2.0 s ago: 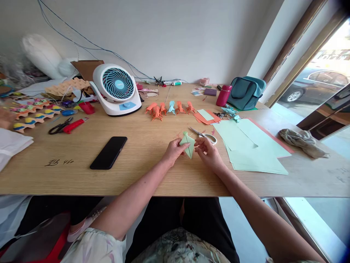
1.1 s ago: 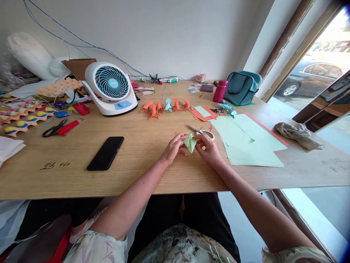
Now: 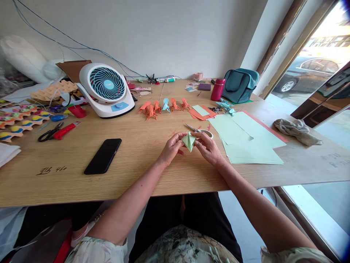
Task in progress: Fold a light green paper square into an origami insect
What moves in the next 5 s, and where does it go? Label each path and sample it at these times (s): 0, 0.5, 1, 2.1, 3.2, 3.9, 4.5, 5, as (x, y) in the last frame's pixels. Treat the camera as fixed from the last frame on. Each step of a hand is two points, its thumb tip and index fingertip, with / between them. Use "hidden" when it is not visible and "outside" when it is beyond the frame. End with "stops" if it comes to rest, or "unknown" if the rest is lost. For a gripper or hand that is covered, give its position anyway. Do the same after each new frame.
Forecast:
light green folded origami paper: (189, 141) (186, 145) (188, 153) (193, 161) stops
left hand: (186, 142)/(188, 135) (187, 140)/(183, 140) (186, 148)/(186, 149) (188, 157)/(189, 154) (192, 162)/(189, 160) (189, 163)/(195, 160) stops
right hand: (194, 141)/(191, 136) (190, 147)/(189, 139) (192, 153)/(189, 145) (199, 156)/(197, 157) (196, 155)/(198, 156) (196, 154)/(194, 153) (199, 155)/(196, 156) (205, 160)/(197, 160)

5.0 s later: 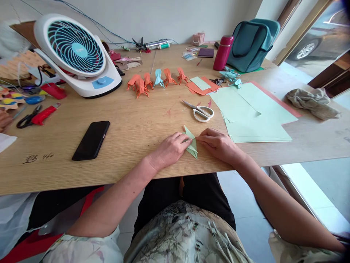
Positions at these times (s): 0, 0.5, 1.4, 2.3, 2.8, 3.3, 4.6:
left hand: (186, 146)/(193, 142) (186, 146)/(193, 141) (185, 142)/(187, 138) (186, 140)/(187, 143) (182, 147)/(191, 143) (177, 149)/(190, 143) (184, 167)/(191, 143)
right hand: (203, 141)/(194, 141) (201, 145)/(193, 143) (196, 142)/(192, 141) (197, 142)/(194, 145) (196, 141)/(193, 145) (199, 143)/(192, 146) (199, 155)/(190, 143)

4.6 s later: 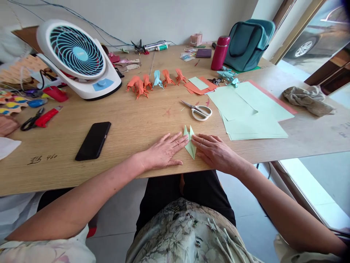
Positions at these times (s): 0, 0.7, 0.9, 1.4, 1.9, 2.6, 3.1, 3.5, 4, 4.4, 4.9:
light green folded origami paper: (190, 143) (189, 144) (189, 143) (190, 144) (190, 143) (193, 139) (185, 126) (185, 133) (184, 130) stops
left hand: (183, 164)/(190, 141) (186, 140)/(189, 140) (186, 138)/(190, 133) (186, 139)/(190, 128) (186, 138)/(190, 127) (191, 133)/(187, 135) (187, 121)/(184, 116) (191, 127)/(184, 127) (190, 125)/(183, 126) (189, 123)/(184, 125) (187, 122)/(183, 124)
right hand: (197, 153)/(189, 141) (195, 147)/(189, 140) (195, 142)/(189, 137) (193, 137)/(187, 134) (192, 141)/(187, 133) (199, 136)/(201, 138) (188, 124)/(190, 124) (184, 130)/(192, 130) (185, 129)/(197, 133) (185, 129)/(194, 134) (185, 131)/(193, 135)

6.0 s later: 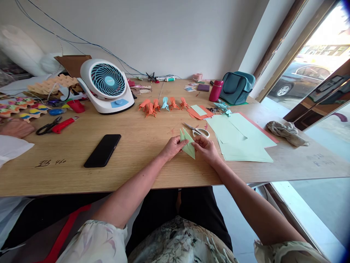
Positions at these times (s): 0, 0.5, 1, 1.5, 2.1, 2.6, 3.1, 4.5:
left hand: (192, 141)/(186, 145) (194, 144)/(186, 145) (193, 143)/(187, 145) (193, 146)/(191, 145) (190, 147)/(193, 147) (190, 150)/(194, 150) (189, 150)/(195, 149) (192, 145)/(189, 145)
right hand: (191, 143)/(192, 144) (192, 142)/(194, 146) (192, 143)/(194, 147) (194, 145)/(194, 146) (195, 147)/(194, 147) (197, 147)/(195, 146) (197, 147)/(197, 146) (196, 145)/(198, 148)

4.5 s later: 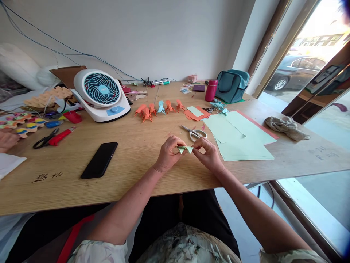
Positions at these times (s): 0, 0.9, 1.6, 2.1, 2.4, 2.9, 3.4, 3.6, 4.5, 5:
light green folded origami paper: (185, 149) (186, 154) (190, 142) (188, 146) (188, 144) (188, 146) stops
left hand: (189, 149)/(185, 148) (191, 156)/(189, 152) (185, 143)/(189, 142) (187, 146)/(183, 140) (184, 143)/(183, 142) (184, 144)/(181, 147) (186, 146)/(184, 147) (186, 146)/(184, 148) (187, 146)/(183, 149) (187, 148)/(183, 150)
right hand: (193, 148)/(195, 151) (193, 146)/(191, 145) (195, 140)/(198, 143) (192, 144)/(194, 147) (193, 142)/(191, 147) (194, 140)/(193, 150) (192, 144)/(193, 151) (192, 143)/(192, 151) (191, 143)/(191, 151) (189, 145)/(191, 152)

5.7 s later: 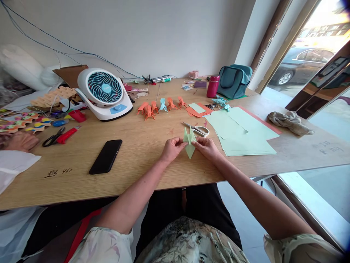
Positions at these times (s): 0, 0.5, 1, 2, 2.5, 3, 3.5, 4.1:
light green folded origami paper: (190, 142) (190, 138) (190, 137) (195, 158) (192, 156) (188, 155) (186, 154) (182, 156)
left hand: (191, 143)/(186, 145) (189, 140)/(186, 141) (189, 139)/(187, 139) (189, 158)/(190, 161) (190, 162)/(190, 162) (187, 161)/(188, 162) (184, 159)/(186, 159) (180, 163)/(183, 162)
right hand: (190, 142)/(196, 147) (194, 138)/(195, 145) (195, 138)/(195, 138) (204, 139)/(202, 137) (206, 152)/(201, 150) (194, 160)/(191, 160) (190, 159)/(190, 162) (186, 160)/(187, 164)

